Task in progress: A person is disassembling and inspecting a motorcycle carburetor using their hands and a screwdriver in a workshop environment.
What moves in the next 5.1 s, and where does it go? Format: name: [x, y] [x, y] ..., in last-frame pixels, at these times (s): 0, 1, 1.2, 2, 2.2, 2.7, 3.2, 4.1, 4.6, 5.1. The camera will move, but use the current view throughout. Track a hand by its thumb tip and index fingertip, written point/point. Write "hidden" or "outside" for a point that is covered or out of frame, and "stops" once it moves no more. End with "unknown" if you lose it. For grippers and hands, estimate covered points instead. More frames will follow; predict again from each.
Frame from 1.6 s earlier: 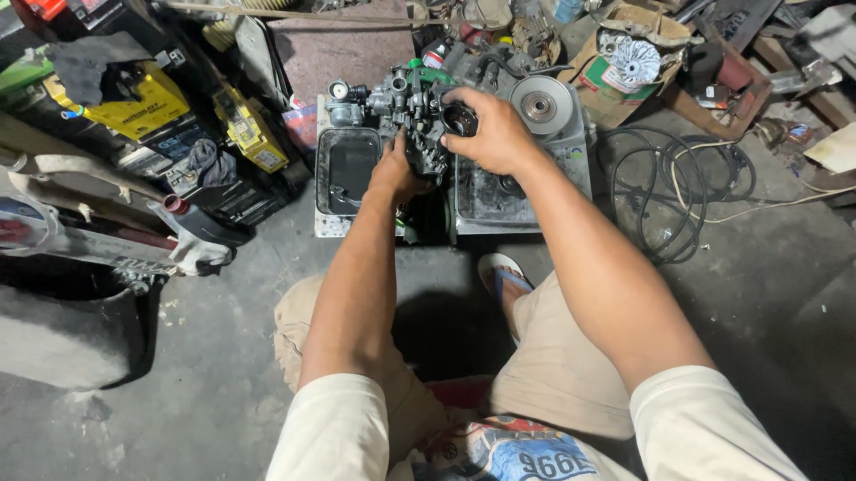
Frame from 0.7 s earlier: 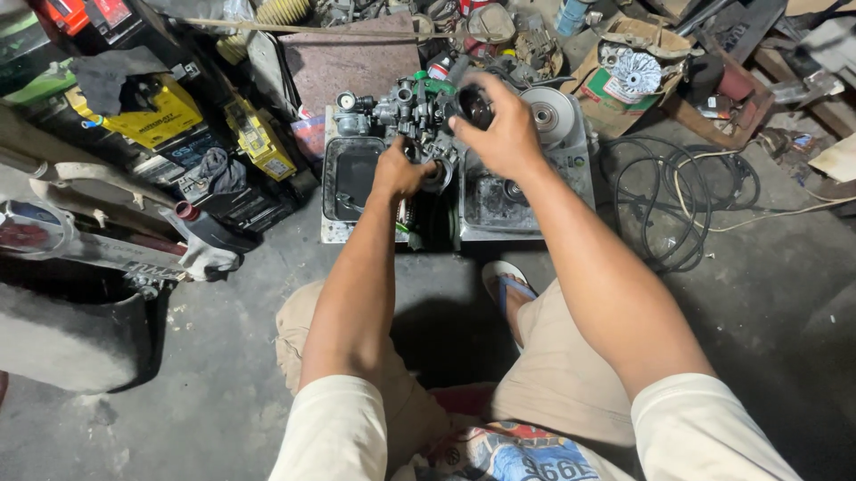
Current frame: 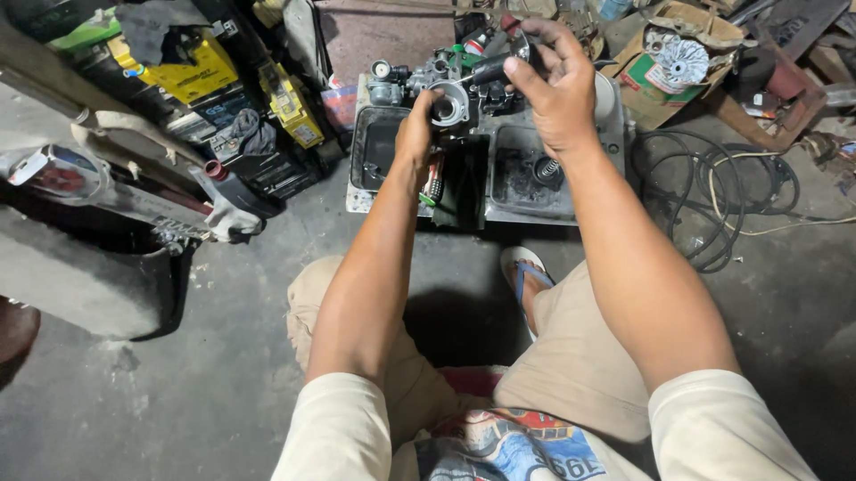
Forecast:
silver metal carburetor body: [451, 108] [443, 107] [448, 108] [456, 109] [456, 105] [452, 95] [443, 87] [468, 79] [459, 82] [456, 89]
black diaphragm slide with needle: [502, 64] [483, 80] [482, 82] [481, 87] [484, 84] [485, 78] [467, 74] [476, 63] [481, 57] [462, 71]
left hand: [434, 93]/[452, 113] [418, 83]/[416, 121] [424, 84]/[424, 116] [444, 84]/[435, 117] [435, 81]/[426, 117] [416, 94]/[427, 102] [405, 90]/[420, 91] [433, 90]/[436, 79] [429, 92]/[430, 83] [445, 78]/[447, 79]
right hand: [510, 70]/[525, 24] [480, 100]/[485, 50] [472, 108]/[477, 52] [472, 114]/[473, 60] [472, 108]/[474, 55] [474, 103]/[481, 55] [467, 99]/[465, 85] [499, 65]/[503, 52] [481, 90]/[489, 57] [474, 105]/[480, 49]

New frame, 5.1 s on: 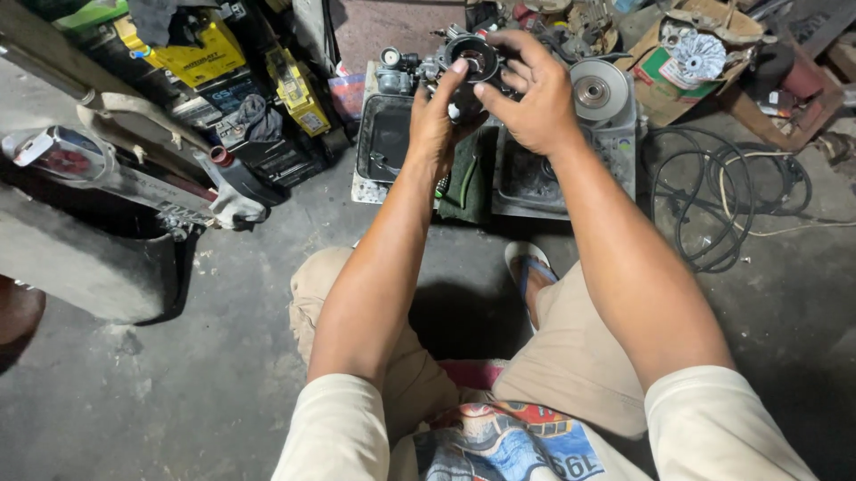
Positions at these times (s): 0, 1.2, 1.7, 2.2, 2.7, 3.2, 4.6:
silver metal carburetor body: [467, 80] [547, 92] [536, 90] [525, 89] [511, 85] [441, 73] [448, 92]
black diaphragm slide with needle: [473, 61] [553, 71] [541, 72] [530, 69] [514, 64] [438, 54] [462, 84]
round black carburetor cap with spring: [548, 170] [548, 170] [548, 170] [548, 170] [531, 172] [544, 97] [500, 75]
left hand: [456, 68]/[457, 70] [538, 75]/[548, 88] [527, 71]/[515, 89] [514, 69]/[506, 85] [496, 59]/[495, 77] [404, 52]/[432, 52] [428, 85]/[420, 87]
right hand: [485, 96]/[492, 39] [622, 83]/[621, 68] [555, 171]/[561, 162] [550, 177]/[564, 158] [544, 190]/[553, 176] [528, 121]/[536, 93] [515, 88]/[485, 18]

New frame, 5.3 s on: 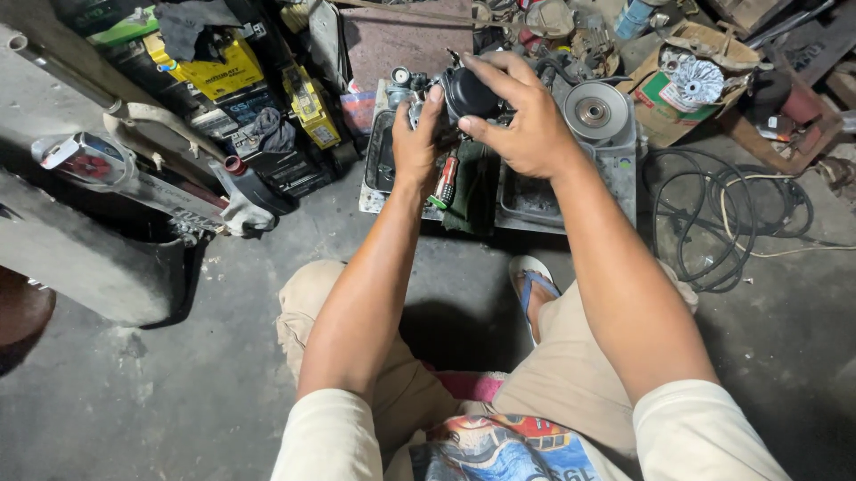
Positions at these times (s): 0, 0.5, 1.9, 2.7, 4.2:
silver metal carburetor body: [445, 103] [446, 103] [446, 88] [426, 90] [459, 96]
round black carburetor cap with spring: [473, 94] [473, 95] [475, 86] [451, 92] [483, 101]
left hand: [433, 97]/[427, 93] [441, 95]/[407, 96] [449, 99]/[414, 70] [444, 105]/[397, 72] [483, 106]/[429, 86]
right hand: [466, 126]/[464, 61] [475, 134]/[475, 67] [463, 112]/[483, 55] [460, 129]/[463, 62] [488, 146]/[494, 72]

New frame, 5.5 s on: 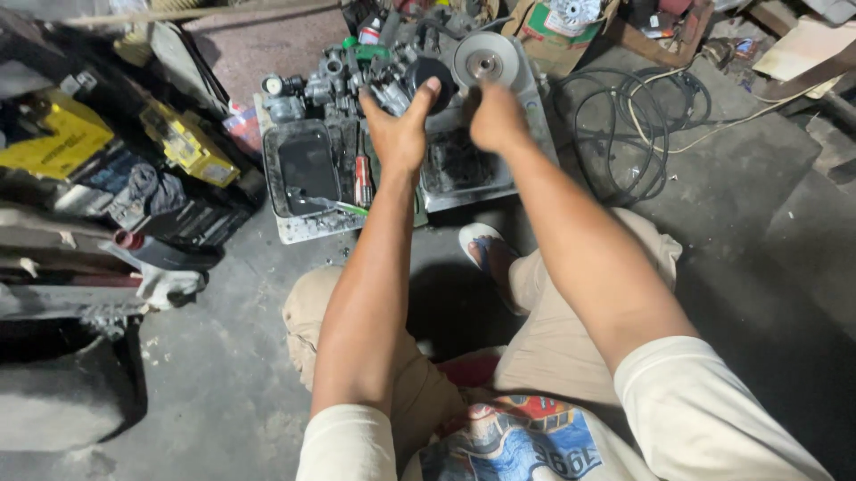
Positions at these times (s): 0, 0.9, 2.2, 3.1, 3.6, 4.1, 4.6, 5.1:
silver metal carburetor body: [403, 90] [412, 80] [402, 82] [380, 87] [325, 90] [297, 104] [281, 116] [278, 113]
round black carburetor cap with spring: [431, 83] [437, 77] [425, 76] [406, 80] [350, 82] [325, 98] [309, 107] [304, 103]
left hand: [430, 88]/[373, 83] [444, 73]/[381, 77] [425, 77]/[378, 73] [418, 79]/[359, 81] [349, 82]/[297, 95] [327, 106]/[263, 110] [313, 107]/[251, 117] [304, 110]/[250, 123]
right hand: [489, 112]/[480, 92] [478, 138]/[483, 140] [471, 191]/[475, 180] [440, 140]/[448, 135] [414, 83]/[410, 75] [364, 102]/[359, 93] [346, 118]/[335, 105] [351, 115]/[332, 89]

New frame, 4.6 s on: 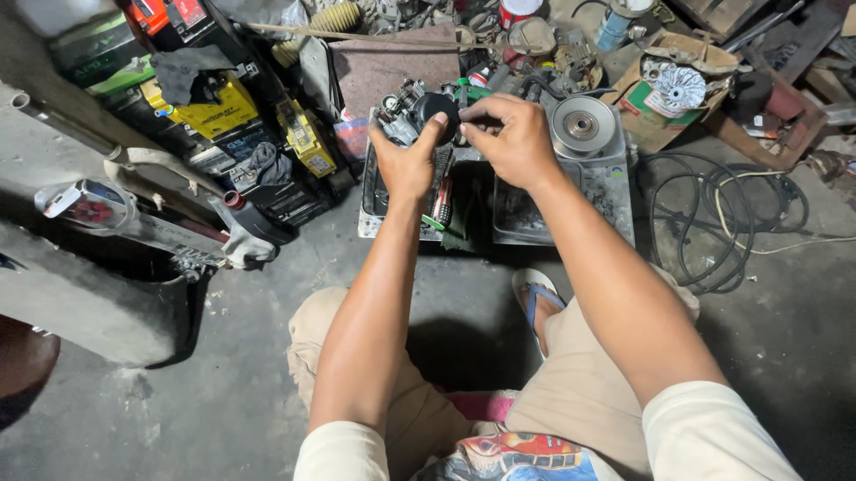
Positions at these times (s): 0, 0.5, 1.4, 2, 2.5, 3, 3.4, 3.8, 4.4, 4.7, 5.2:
silver metal carburetor body: [409, 118] [409, 115] [437, 127] [447, 134] [445, 135] [447, 135] [412, 125] [397, 122] [393, 120] [390, 119] [366, 119]
round black carburetor cap with spring: [435, 116] [433, 112] [470, 127] hidden hidden hidden [435, 119] [422, 116] [417, 113] [412, 114] [392, 112]
red and white handled screwdriver: [443, 202] [443, 202] [443, 202] [443, 202] [443, 202] [443, 202] [443, 202] [443, 202] [444, 205] [483, 148] [512, 112]
left hand: [440, 116]/[383, 113] [434, 116]/[381, 118] [471, 141]/[405, 125] [480, 153]/[423, 127] [481, 154]/[417, 127] [487, 152]/[417, 129] [432, 120]/[388, 130] [418, 118]/[375, 126] [412, 116]/[369, 128] [407, 117]/[364, 126] [389, 113]/[343, 123]
right hand: [469, 129]/[465, 117] [473, 129]/[465, 103] [462, 130]/[459, 105] [464, 143]/[471, 129] [468, 137]/[476, 128] [469, 133]/[480, 127] [487, 122]/[492, 125] [446, 208]/[445, 206] [444, 206]/[455, 194] [477, 157]/[489, 147] [525, 112]/[531, 94]

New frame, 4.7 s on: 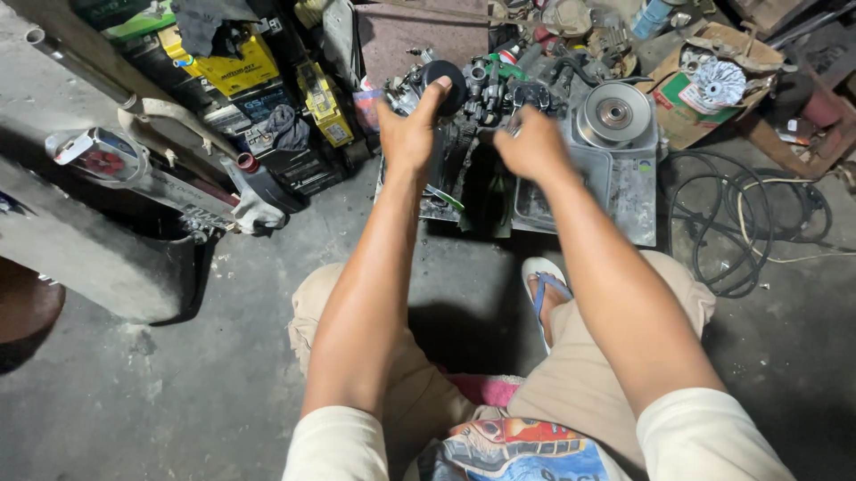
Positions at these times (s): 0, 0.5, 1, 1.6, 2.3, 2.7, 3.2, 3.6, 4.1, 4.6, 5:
silver metal carburetor body: [419, 90] [394, 87] [403, 90] stops
round black carburetor cap with spring: [443, 86] [421, 82] [431, 89] stops
red and white handled screwdriver: [512, 128] [573, 96] [567, 109] [560, 113] [564, 116] [567, 115] [556, 119] [555, 119] [560, 116] [570, 107] [570, 108]
left hand: [439, 87]/[390, 96] [419, 82]/[368, 91] [431, 88]/[378, 89] [439, 90]/[376, 90] [441, 94]/[367, 86] [438, 91]/[376, 91] [438, 93]/[370, 92] [439, 90]/[369, 94] [435, 89]/[368, 92] [430, 87]/[376, 88] [438, 93]/[366, 80]
right hand: [504, 137]/[518, 127] [566, 89]/[576, 70] [552, 98]/[562, 77] [547, 105]/[557, 83] [546, 114]/[543, 95] [547, 112]/[547, 95] [545, 114]/[546, 97] [545, 114]/[543, 98] [549, 112]/[547, 94] [559, 90]/[560, 81] [544, 98]/[552, 83]

